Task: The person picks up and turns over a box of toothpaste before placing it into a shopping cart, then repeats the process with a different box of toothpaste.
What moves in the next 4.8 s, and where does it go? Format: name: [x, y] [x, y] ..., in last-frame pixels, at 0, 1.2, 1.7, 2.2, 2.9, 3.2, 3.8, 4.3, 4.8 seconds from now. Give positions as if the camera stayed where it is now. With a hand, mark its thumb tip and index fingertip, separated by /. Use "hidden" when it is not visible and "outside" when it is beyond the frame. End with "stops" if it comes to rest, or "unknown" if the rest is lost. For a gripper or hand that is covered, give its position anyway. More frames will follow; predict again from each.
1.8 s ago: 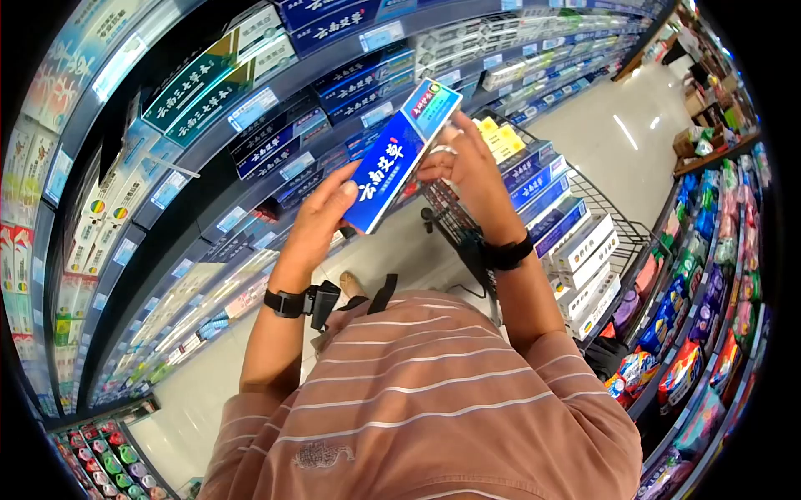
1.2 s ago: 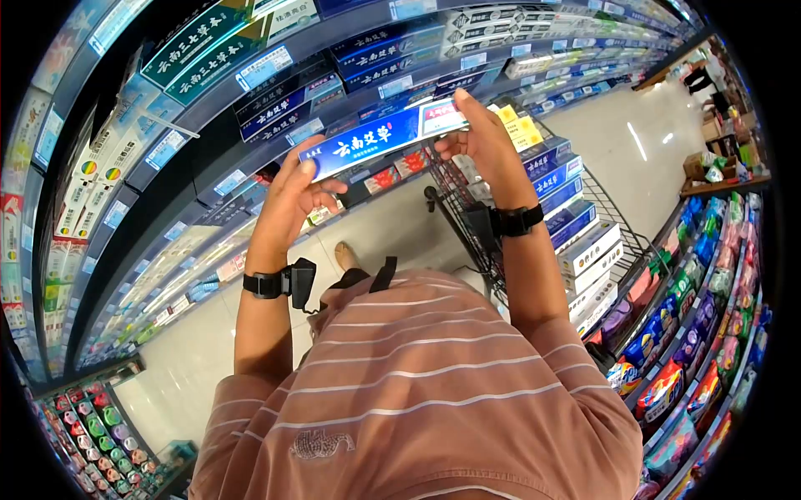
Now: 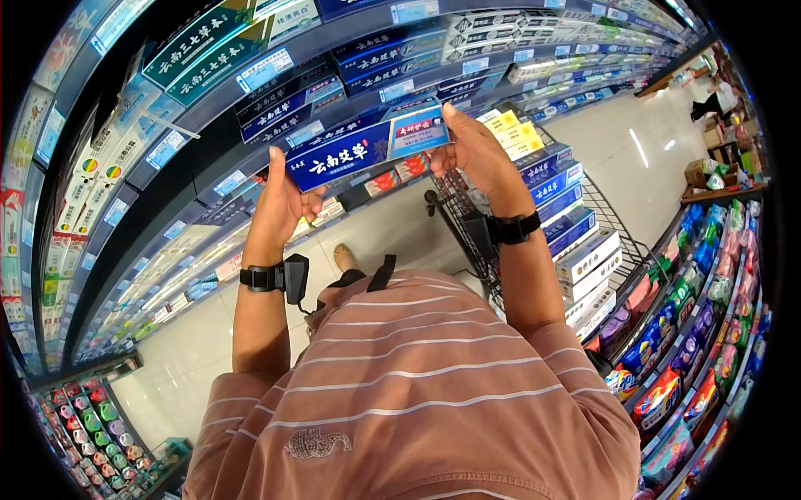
blue toothpaste box: [368, 146] [353, 163] [342, 159] [305, 142] [294, 113] [292, 111] stops
left hand: [269, 146]/[317, 165] [285, 190]/[295, 178] [292, 211]/[279, 165] [251, 164]/[262, 163] [244, 134]/[257, 145] [245, 132]/[253, 141] [245, 129]/[251, 135] [246, 134]/[246, 138] [456, 176]/[452, 176]
right hand: [450, 104]/[426, 131] [433, 129]/[410, 131] [422, 131]/[400, 113] [357, 106]/[353, 113] [334, 85]/[335, 97] [337, 87]/[338, 95] [335, 92]/[334, 97] [335, 102]/[333, 103] [543, 184]/[531, 176]

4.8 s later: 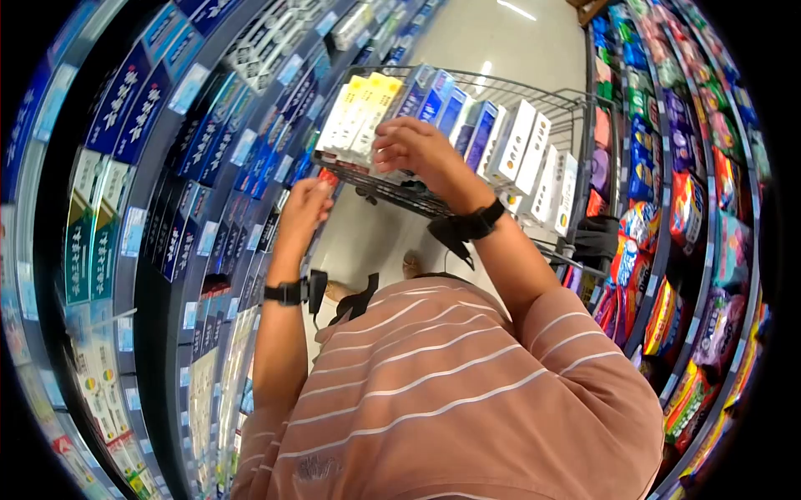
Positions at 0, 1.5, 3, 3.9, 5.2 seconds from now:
blue toothpaste box: [434, 100] [306, 205] [260, 240] [262, 248] [179, 259]
left hand: [323, 184]/[325, 184] [245, 249]/[290, 245] [213, 288]/[250, 286] [202, 308]/[236, 291] [172, 313]/[156, 302]
right hand: [391, 129]/[380, 131] [327, 143]/[327, 159] [296, 174]/[294, 199] [283, 181]/[288, 197] [195, 227]/[185, 202]

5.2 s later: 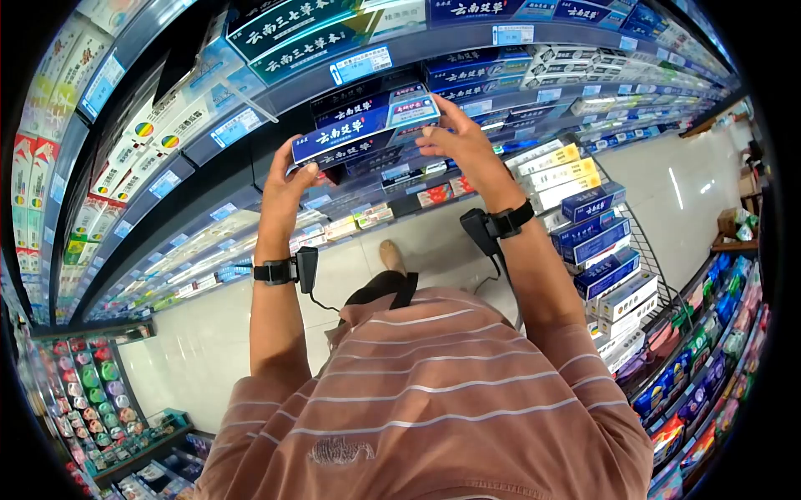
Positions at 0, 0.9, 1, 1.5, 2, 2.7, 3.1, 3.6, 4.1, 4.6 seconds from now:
blue toothpaste box: [365, 129] [342, 100] [345, 99] [360, 89] stops
blue toothpaste box: [593, 200] [593, 200] [593, 200] [593, 200] [593, 200] [597, 202] [595, 204] [586, 210] [518, 207] [478, 196]
left hand: [315, 162]/[301, 136] [312, 125]/[296, 116] [314, 118]/[303, 109] [316, 103]/[309, 98] [397, 150]/[390, 148] [587, 225]/[577, 193] [581, 224]/[574, 194] [574, 210]/[566, 216] [464, 186]/[485, 211] [401, 194]/[433, 214]
right hand: [427, 127]/[427, 99] [430, 123]/[430, 105] [438, 133]/[438, 116] [480, 167]/[478, 151] [542, 209]/[531, 198] [610, 300]/[602, 292] [595, 298]/[588, 291] [606, 277]/[597, 269] [594, 193]/[573, 191] [554, 181]/[534, 191]

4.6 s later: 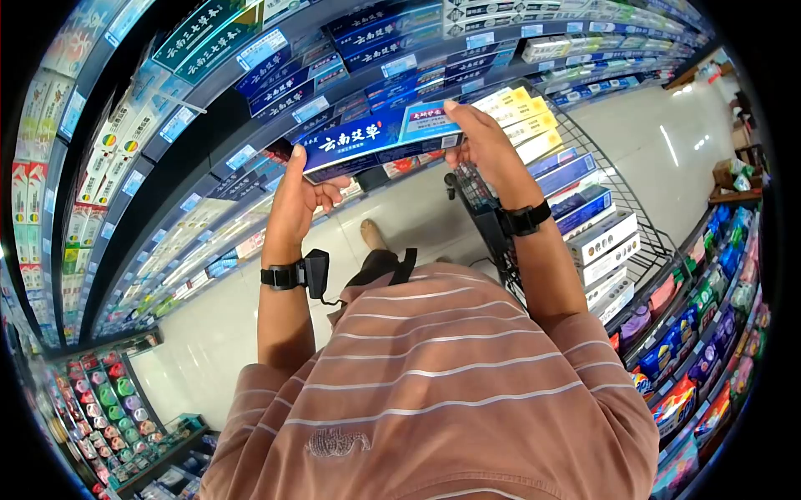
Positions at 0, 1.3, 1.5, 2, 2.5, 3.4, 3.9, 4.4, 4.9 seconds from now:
blue toothpaste box: [379, 137] [399, 132] [394, 133] [338, 141] [272, 81] [278, 71] stops
blue toothpaste box: [564, 175] [564, 175] [564, 175] [564, 175] [564, 175] [564, 175] [564, 175] [555, 174] [461, 152]
left hand: [294, 146]/[335, 162] [339, 174]/[328, 125] [334, 175]/[322, 126] [280, 160]/[288, 152] [227, 111]/[242, 114] [268, 108]/[270, 108] [518, 187]/[513, 163] [527, 170]/[524, 173] [394, 152]/[409, 151]
right hand: [448, 103]/[440, 122] [471, 121]/[455, 94] [467, 121]/[450, 92] [396, 102]/[386, 111] [319, 86]/[326, 78] [422, 131]/[412, 131] [548, 197]/[535, 188] [576, 221]/[565, 212] [538, 137]/[520, 129]

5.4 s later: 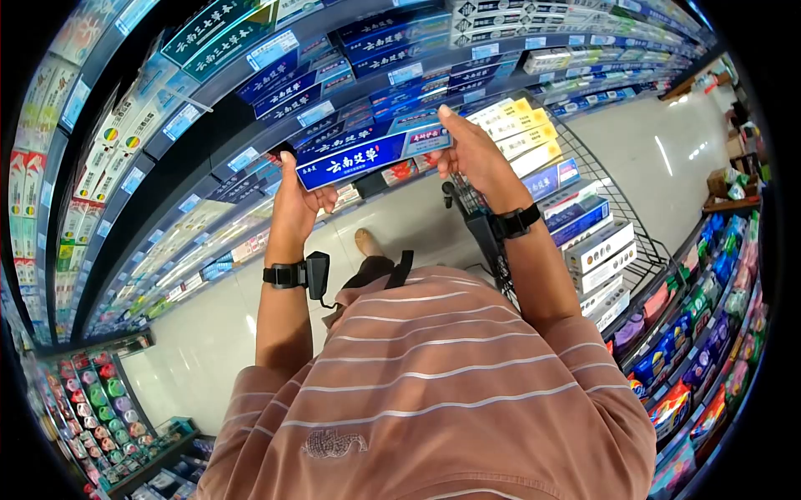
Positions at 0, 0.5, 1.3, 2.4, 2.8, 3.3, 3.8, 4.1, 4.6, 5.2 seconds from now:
blue toothpaste box: [374, 151] [365, 143] [347, 146] [325, 144] [324, 153] [325, 151] [310, 143] [288, 111] [283, 80] [284, 72]
left hand: [282, 153]/[325, 163] [279, 144]/[318, 158] [280, 166]/[288, 155] [272, 173]/[269, 153] [256, 166]/[281, 178] [255, 170]/[277, 173] [279, 179]/[270, 164] [263, 155]/[254, 145] [257, 116]/[244, 110] [413, 161]/[411, 158]
right hand: [443, 110]/[430, 128] [432, 99]/[423, 121] [404, 127]/[402, 105] [384, 126]/[380, 105] [377, 110]/[377, 116] [377, 106]/[379, 127] [362, 103]/[367, 116] [353, 78]/[349, 87] [403, 121]/[399, 125] [494, 183]/[482, 184]

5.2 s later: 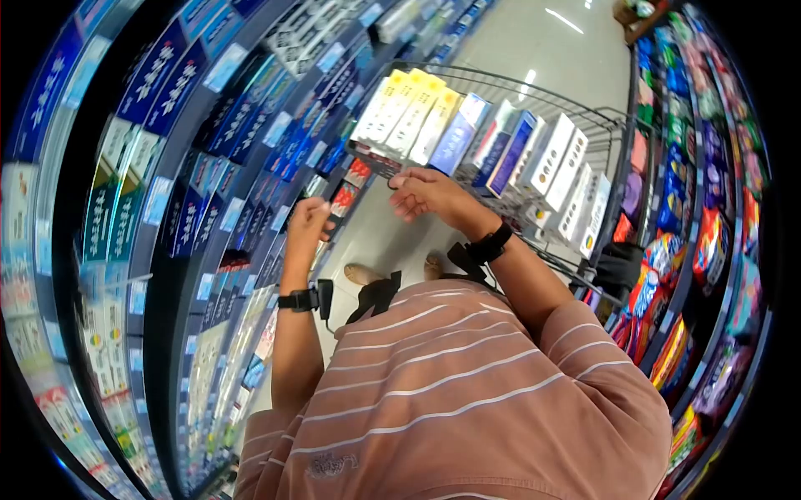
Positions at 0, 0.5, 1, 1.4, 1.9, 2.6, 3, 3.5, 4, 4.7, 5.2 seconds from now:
blue toothpaste box: [459, 132] [460, 133] [427, 141] [333, 197] [274, 220] [279, 222] [278, 220] [279, 220] [272, 223] [239, 236] [210, 235]
left hand: [326, 206]/[324, 203] [454, 178]/[439, 139] [390, 165]/[406, 167] [309, 261]/[290, 221] [240, 282]/[238, 265] [236, 276]/[225, 255] [231, 276]/[224, 255] [239, 285]/[221, 259] [241, 295]/[213, 267] [209, 297]/[209, 280] [208, 285]/[194, 278]
right hand: [399, 181]/[393, 186] [492, 208]/[478, 209] [477, 183]/[462, 186] [378, 125]/[365, 154] [307, 167]/[303, 168] [314, 156]/[306, 172] [312, 158]/[302, 164] [329, 176]/[303, 155] [323, 182]/[291, 158] [258, 186]/[258, 180] [216, 181]/[227, 187]

